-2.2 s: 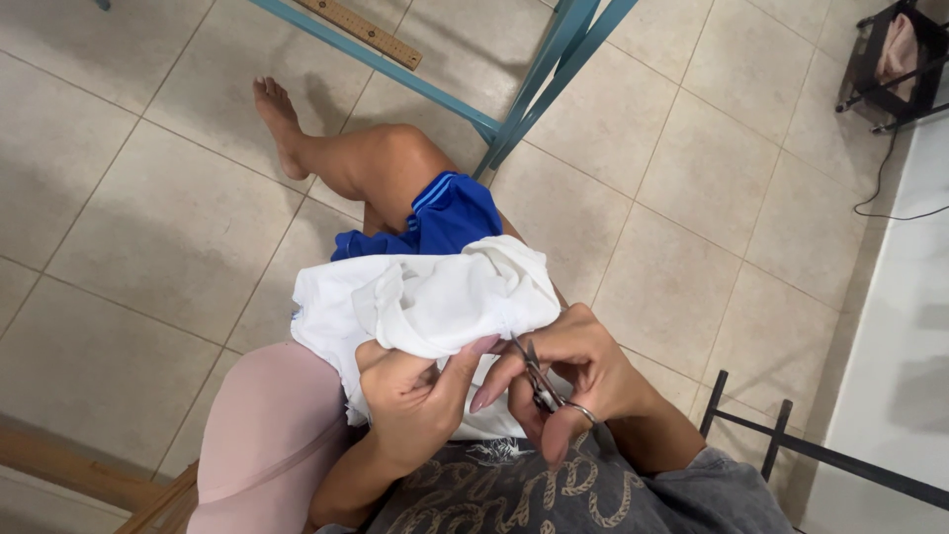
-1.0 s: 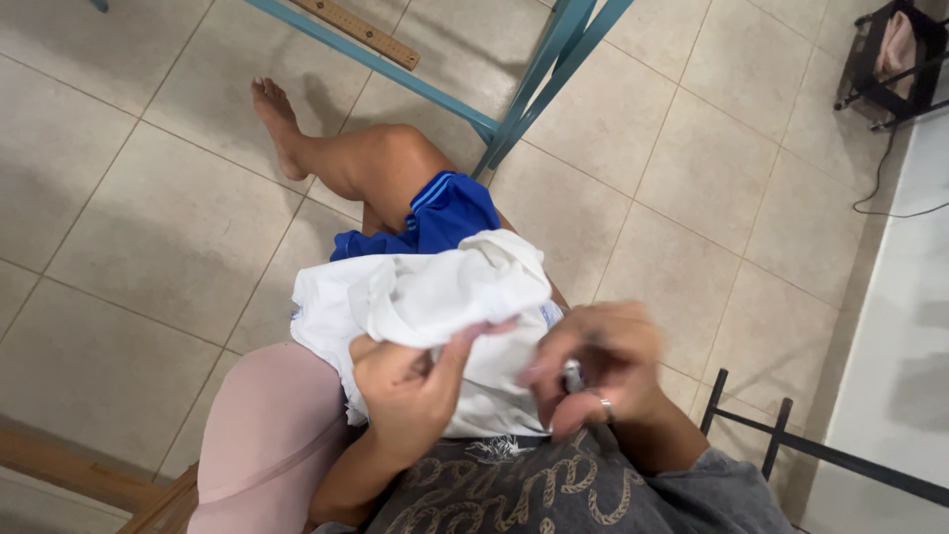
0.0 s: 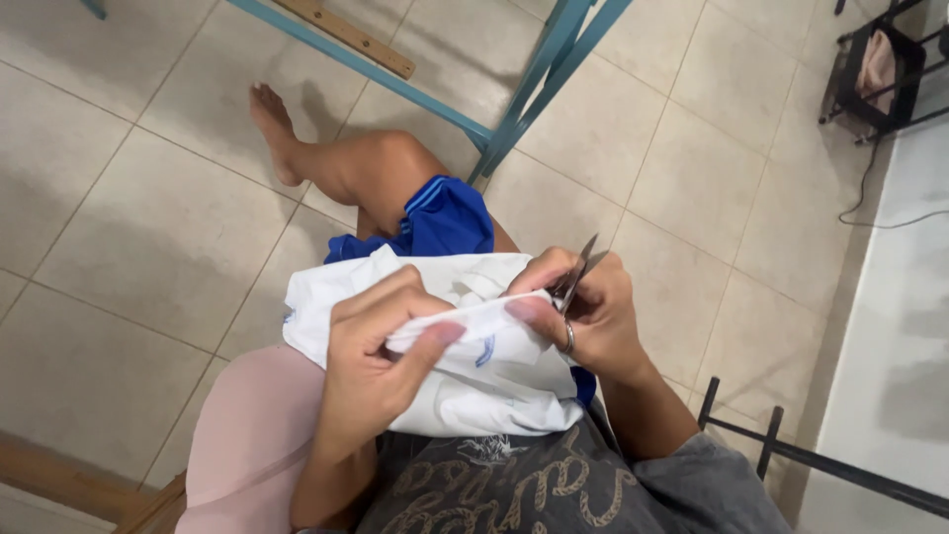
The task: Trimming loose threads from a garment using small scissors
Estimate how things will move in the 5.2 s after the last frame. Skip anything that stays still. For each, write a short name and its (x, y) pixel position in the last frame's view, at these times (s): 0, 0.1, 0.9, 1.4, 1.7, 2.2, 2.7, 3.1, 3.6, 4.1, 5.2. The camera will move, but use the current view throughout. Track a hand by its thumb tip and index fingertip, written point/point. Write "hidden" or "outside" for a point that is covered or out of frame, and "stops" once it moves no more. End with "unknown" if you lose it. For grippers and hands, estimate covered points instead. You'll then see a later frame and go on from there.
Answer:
white garment with blue trim: (448, 329) (448, 329) (446, 329) (448, 327) (452, 321) (464, 298) (482, 247) (478, 249) (479, 259) (482, 256) (487, 222)
small metal scissors: (571, 286) (572, 290) (572, 349) (573, 346) (546, 260) (539, 173) (537, 130) (520, 119) (562, 245) (571, 252) (547, 329)
left hand: (467, 323)/(463, 331) (494, 344)/(478, 329) (486, 321)/(467, 337) (484, 315)/(462, 320) (474, 321)/(463, 315) (478, 248)/(443, 216) (491, 203)/(481, 200) (489, 218)/(485, 219) (487, 226)/(481, 232) (508, 239)/(503, 239) (524, 259)/(526, 252)
right hand: (512, 305)/(513, 298) (507, 302)/(509, 296) (511, 320)/(523, 342) (490, 302)/(505, 296) (510, 283)/(481, 209) (479, 194)/(473, 151) (483, 154)/(475, 120) (471, 116)/(470, 86) (499, 241)/(511, 235) (512, 254)/(523, 244) (541, 391)/(507, 344)

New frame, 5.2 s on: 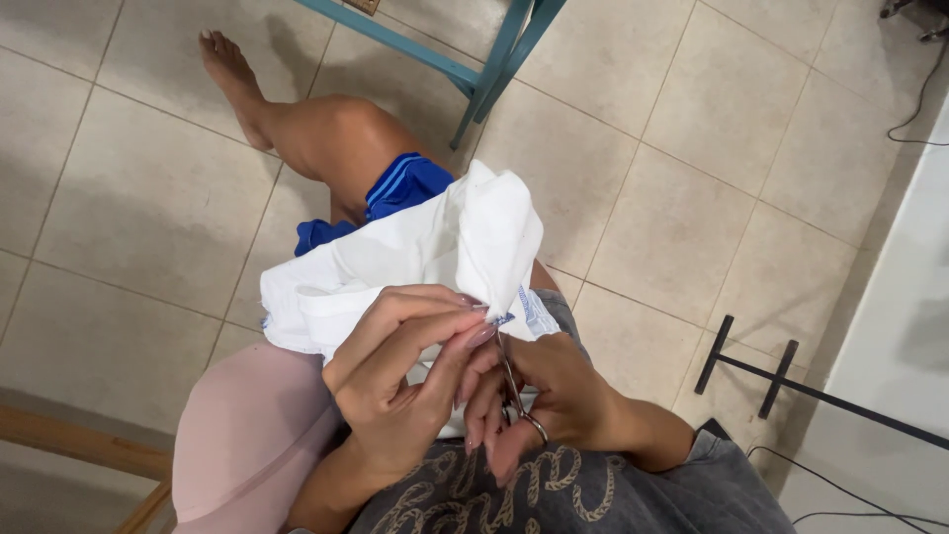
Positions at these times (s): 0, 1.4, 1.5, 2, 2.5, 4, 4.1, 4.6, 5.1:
white garment with blue trim: (430, 274) (434, 282) (433, 282) (433, 282) (431, 284) (434, 295) (434, 295) (438, 281) (431, 281)
small metal scissors: (513, 386) (514, 376) (516, 378) (529, 375) (529, 374) (528, 391) (536, 389) (573, 368) (573, 355)
left hand: (478, 317)/(478, 312) (482, 324)/(483, 321) (481, 327)/(483, 322) (488, 345)/(492, 328) (505, 345)/(494, 332) (489, 360)/(494, 346) (496, 357)/(500, 342) (471, 328)/(479, 325) (478, 325)/(474, 328)
right hand: (500, 471)/(468, 399) (471, 443)/(471, 392) (471, 444)/(478, 398) (482, 429)/(481, 384) (478, 417)/(498, 390) (484, 447)/(487, 423) (490, 438)/(489, 412) (504, 335)/(515, 321) (497, 321)/(506, 309)

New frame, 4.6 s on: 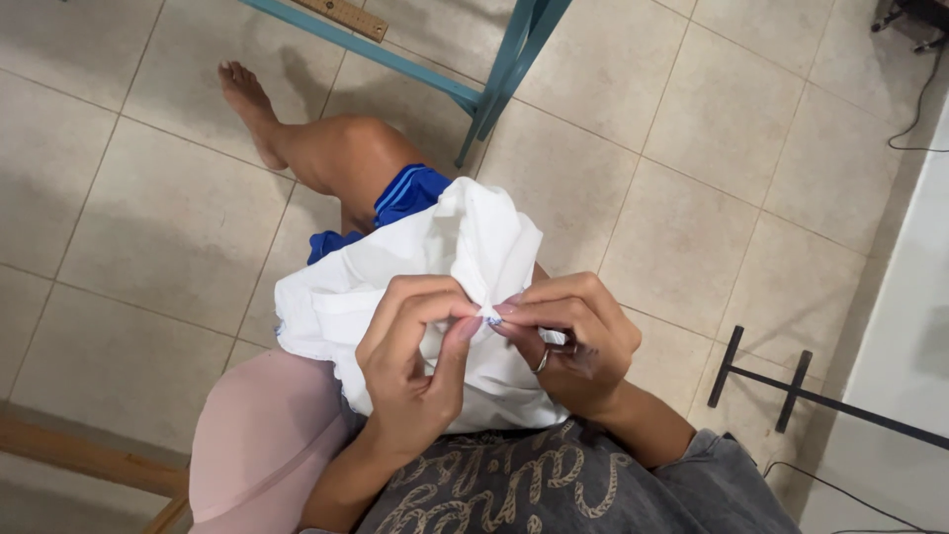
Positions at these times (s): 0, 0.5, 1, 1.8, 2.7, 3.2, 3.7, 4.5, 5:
white garment with blue trim: (437, 270) (431, 269) (430, 266) (423, 313) (375, 317) (381, 316) (387, 316) (391, 314) (397, 312)
small metal scissors: (566, 350) (566, 338) (563, 327) (507, 304) (465, 405) stops
left hand: (468, 312)/(476, 309) (474, 306)/(471, 309) (466, 304)/(474, 305) (436, 320)/(433, 330) (390, 354)/(411, 366) (381, 362)/(417, 369) (401, 364)/(419, 374) (401, 364)/(425, 373) (421, 340)/(423, 375)
right hand: (500, 320)/(510, 307) (494, 308)/(503, 298) (489, 314)/(495, 289) (463, 313)/(456, 247) (467, 499)/(422, 404) (464, 497)/(416, 408) (467, 497)/(418, 404) (455, 490)/(438, 415) (446, 478)/(440, 414)

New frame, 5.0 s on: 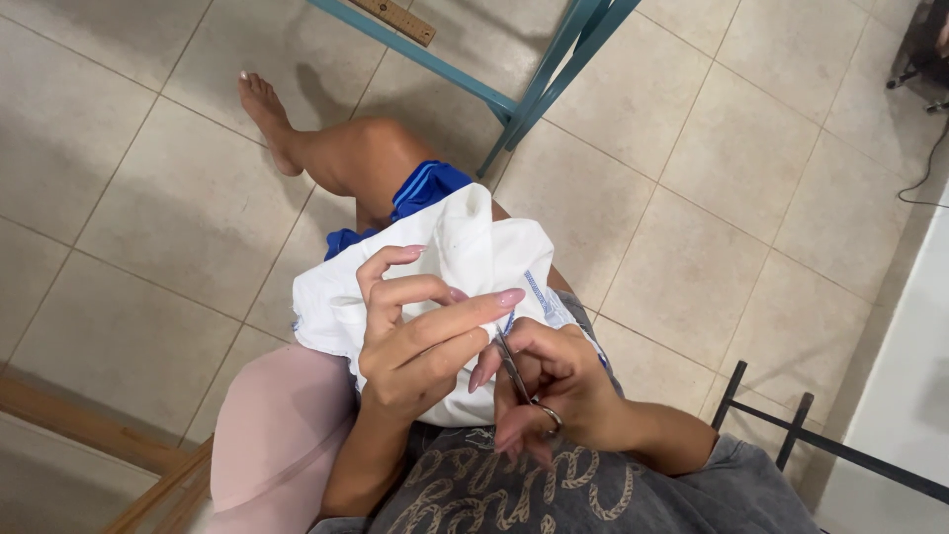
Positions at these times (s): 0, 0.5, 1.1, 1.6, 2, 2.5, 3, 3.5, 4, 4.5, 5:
white garment with blue trim: (460, 276) (460, 276) (452, 289) (458, 304) (424, 322) (431, 320) (428, 332) (430, 331) (436, 318) (421, 340) (437, 332)
small metal scissors: (515, 377) (522, 371) (562, 338) (607, 316) (515, 259) (573, 296) (565, 390) (566, 355) (518, 329) (593, 355) (539, 381)
left hand: (479, 306)/(480, 338) (500, 329)/(505, 323) (472, 303)/(477, 310) (497, 300)/(492, 290) (467, 358)/(455, 345) (475, 340)/(465, 329) (461, 330)/(455, 332) (483, 331)/(464, 341) (494, 379)/(494, 374) (444, 366)/(482, 363) (473, 368)/(485, 359)
right hand: (492, 442)/(486, 383) (508, 445)/(492, 408) (501, 306)/(517, 302) (536, 299)/(549, 286) (491, 320)/(438, 267) (497, 340)/(490, 297) (462, 352)/(460, 349) (485, 330)/(513, 341) (477, 370)/(454, 320) (548, 432)/(520, 334) (543, 466)/(551, 404)

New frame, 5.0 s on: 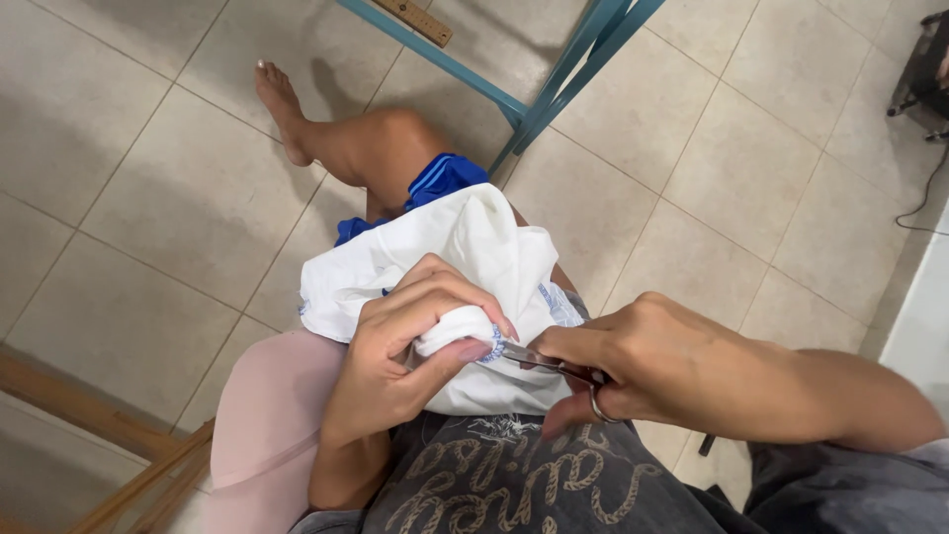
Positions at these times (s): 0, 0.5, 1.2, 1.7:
small metal scissors: (552, 363) (555, 361) (608, 354) (568, 293)
left hand: (495, 339)/(505, 333) (493, 332)/(509, 329) (496, 332)/(506, 314) (494, 342)/(476, 321)
right hand: (553, 446)/(563, 385) (556, 432)/(555, 375) (578, 429)/(556, 395) (519, 301)/(532, 299)

